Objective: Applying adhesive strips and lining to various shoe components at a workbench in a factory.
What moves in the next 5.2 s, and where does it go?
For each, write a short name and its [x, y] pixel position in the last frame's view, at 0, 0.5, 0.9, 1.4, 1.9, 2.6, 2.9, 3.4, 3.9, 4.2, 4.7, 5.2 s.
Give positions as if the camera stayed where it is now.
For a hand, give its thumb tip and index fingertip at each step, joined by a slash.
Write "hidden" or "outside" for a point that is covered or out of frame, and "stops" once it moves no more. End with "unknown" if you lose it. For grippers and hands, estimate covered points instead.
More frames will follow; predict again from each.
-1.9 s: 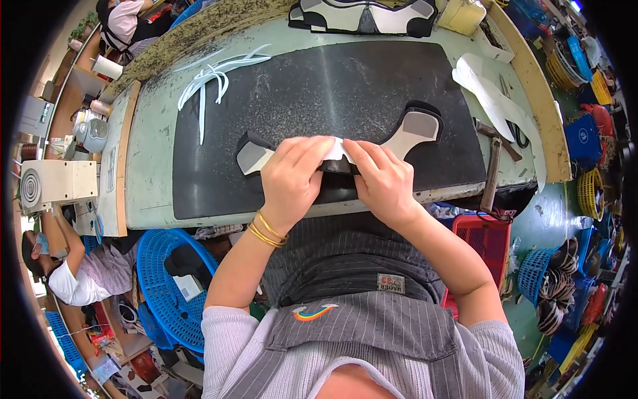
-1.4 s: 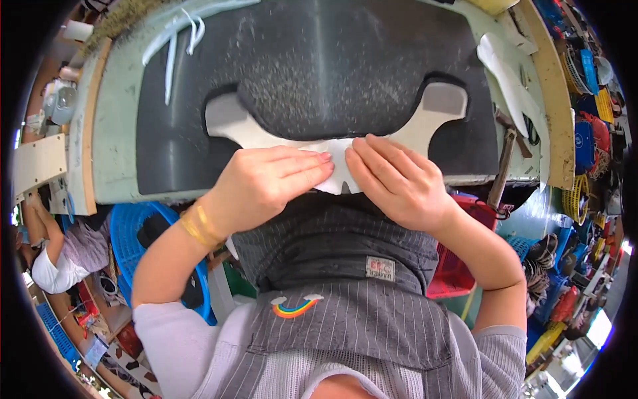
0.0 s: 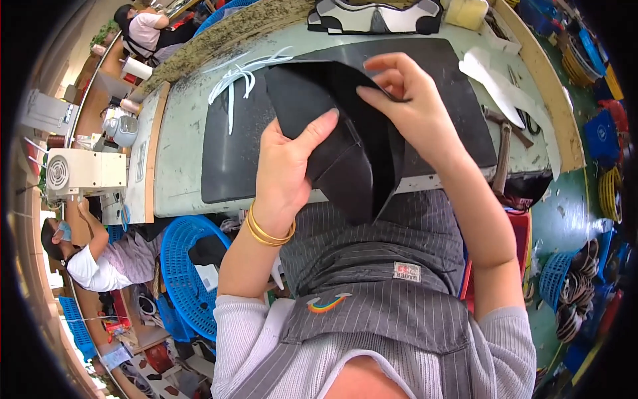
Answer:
black and white shoe upper with lining: [339, 140] [269, 76] [356, 168] [358, 152] [351, 149] [351, 149] [351, 149] [351, 149] [351, 177] [355, 175] [346, 166] [348, 172]
light blue foam strip: hidden hidden hidden hidden hidden [264, 49] [290, 65] [506, 91] [367, 157] [353, 187] [353, 188] [375, 168]
left hand: [332, 117]/[328, 105] [268, 97]/[264, 95] [352, 189]/[358, 156] [352, 187]/[341, 126] [244, 81]/[231, 77] [258, 68]/[257, 66] [262, 84]/[266, 87] [305, 150]/[299, 105] [343, 200]/[336, 179] [340, 206]/[327, 187] [338, 203]/[318, 177] [342, 205]/[331, 176]
right hand: [362, 87]/[364, 70] [353, 119]/[339, 102] [371, 191]/[364, 154] [377, 169]/[369, 123] [324, 67]/[327, 65] [275, 59]/[274, 57] [321, 71]/[331, 70] [515, 75]/[507, 67] [339, 159]/[345, 149] [334, 180]/[337, 171] [336, 179]/[338, 169] [365, 169]/[362, 157]

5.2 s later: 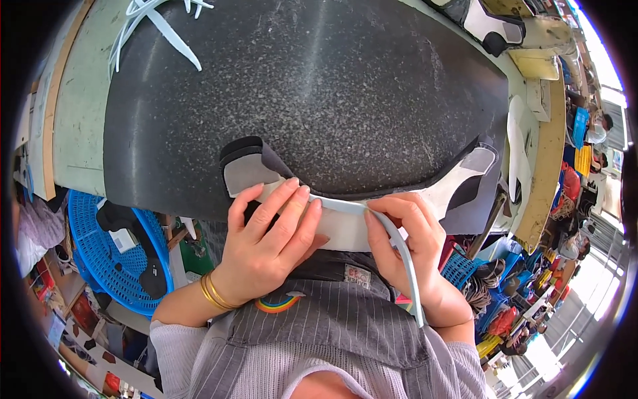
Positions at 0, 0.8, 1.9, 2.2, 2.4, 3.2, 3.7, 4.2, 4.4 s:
black and white shoe upper with lining: [349, 221] [371, 220] [396, 224] [396, 224] [396, 224] [396, 224] [401, 235] [445, 277] [535, 313]
light blue foam strip: [384, 221] [380, 200] [373, 195] [365, 194] [366, 197] [355, 197] [357, 197] [450, 176] [522, 159]
left hand: [316, 239]/[314, 206] [367, 273]/[353, 219] [415, 269]/[414, 204] [418, 266]/[421, 195] [413, 261]/[419, 194] [401, 256]/[407, 210] [393, 242]/[415, 205] [402, 197]/[423, 178] [440, 258]/[480, 265]
right hand: [369, 217]/[374, 205] [402, 202]/[408, 195] [435, 196]/[443, 189] [437, 186]/[444, 180] [442, 184]/[449, 177] [440, 178]/[442, 174] [437, 165]/[457, 162] [393, 273]/[391, 260] [460, 214]/[409, 197]

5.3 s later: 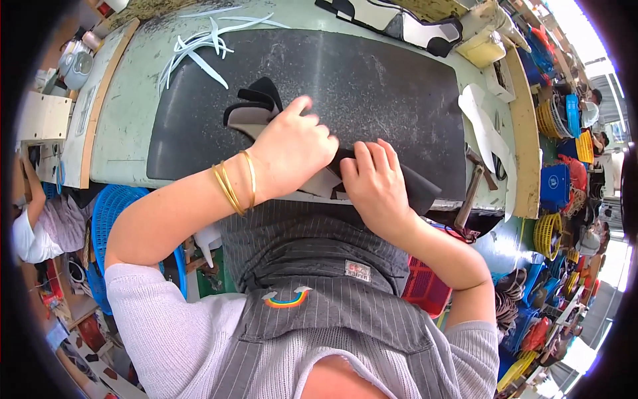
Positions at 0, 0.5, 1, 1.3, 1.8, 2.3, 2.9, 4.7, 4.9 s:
black and white shoe upper with lining: [341, 175] [338, 162] [335, 161] [332, 161] [346, 156] [346, 163] [343, 161] stops
left hand: [321, 153]/[330, 138] [309, 172]/[319, 160] [311, 179]/[317, 166] [300, 195]/[314, 163] [326, 198]/[346, 178] [369, 216]/[357, 194] [374, 184]/[376, 172] [384, 198]/[398, 176] [385, 198]/[397, 175]
right hand: [352, 176]/[355, 166] [361, 197]/[351, 163] [363, 205]/[350, 174] [367, 199]/[351, 168] [419, 168]/[416, 141] [389, 220]/[404, 210] [387, 202]/[392, 172] [408, 155]/[414, 155] [407, 153]/[409, 154]

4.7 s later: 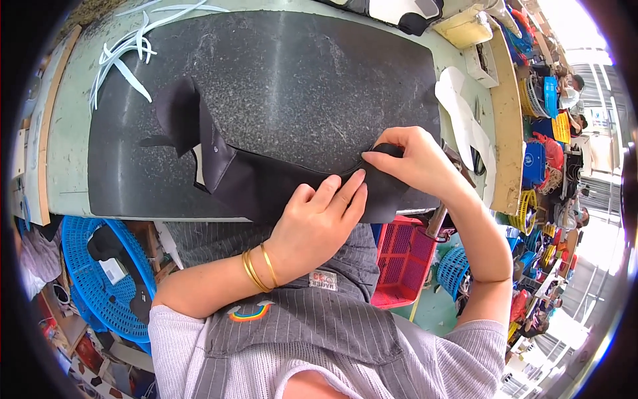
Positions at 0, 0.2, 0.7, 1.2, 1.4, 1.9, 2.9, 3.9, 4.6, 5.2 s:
black and white shoe upper with lining: [284, 188] [283, 188] [284, 187] [285, 190] [282, 189] [283, 191] [296, 172] [288, 172] stops
left hand: [343, 213]/[359, 187] [344, 213]/[358, 186] [346, 214]/[361, 183] [344, 212]/[361, 180] [344, 209]/[360, 178] [343, 221]/[365, 175] [291, 232]/[299, 214] [234, 201]/[230, 176] [252, 212]/[249, 178] [226, 193]/[225, 166]
right hand: [371, 159]/[379, 157] [370, 157]/[373, 156] [372, 160]/[377, 152] [373, 161]/[375, 151] [372, 160]/[374, 150] [380, 159]/[386, 151] [311, 232]/[311, 174] [277, 208]/[269, 182] [287, 177]/[281, 168] [251, 197]/[252, 170]

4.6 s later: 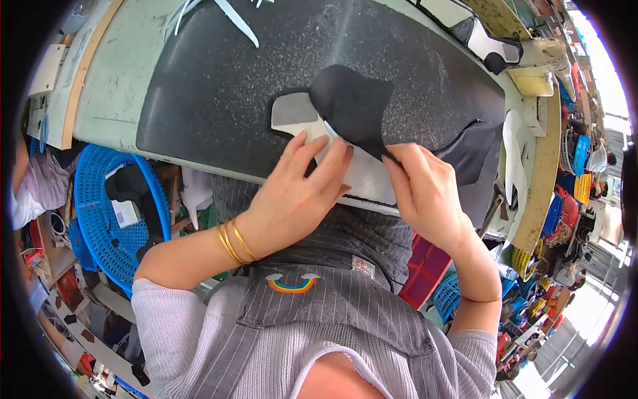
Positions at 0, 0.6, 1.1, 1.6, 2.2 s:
black and white shoe upper with lining: [389, 160] [384, 160] [375, 170] [385, 168] [386, 163]
left hand: [335, 189]/[348, 155] [317, 163]/[328, 136] [298, 165]/[311, 148] [293, 121]/[294, 111] [309, 109]/[291, 104]
right hand: [391, 165]/[391, 156] [340, 174]/[354, 149] [334, 192]/[332, 136] [324, 173]/[325, 128] [320, 168]/[317, 130]

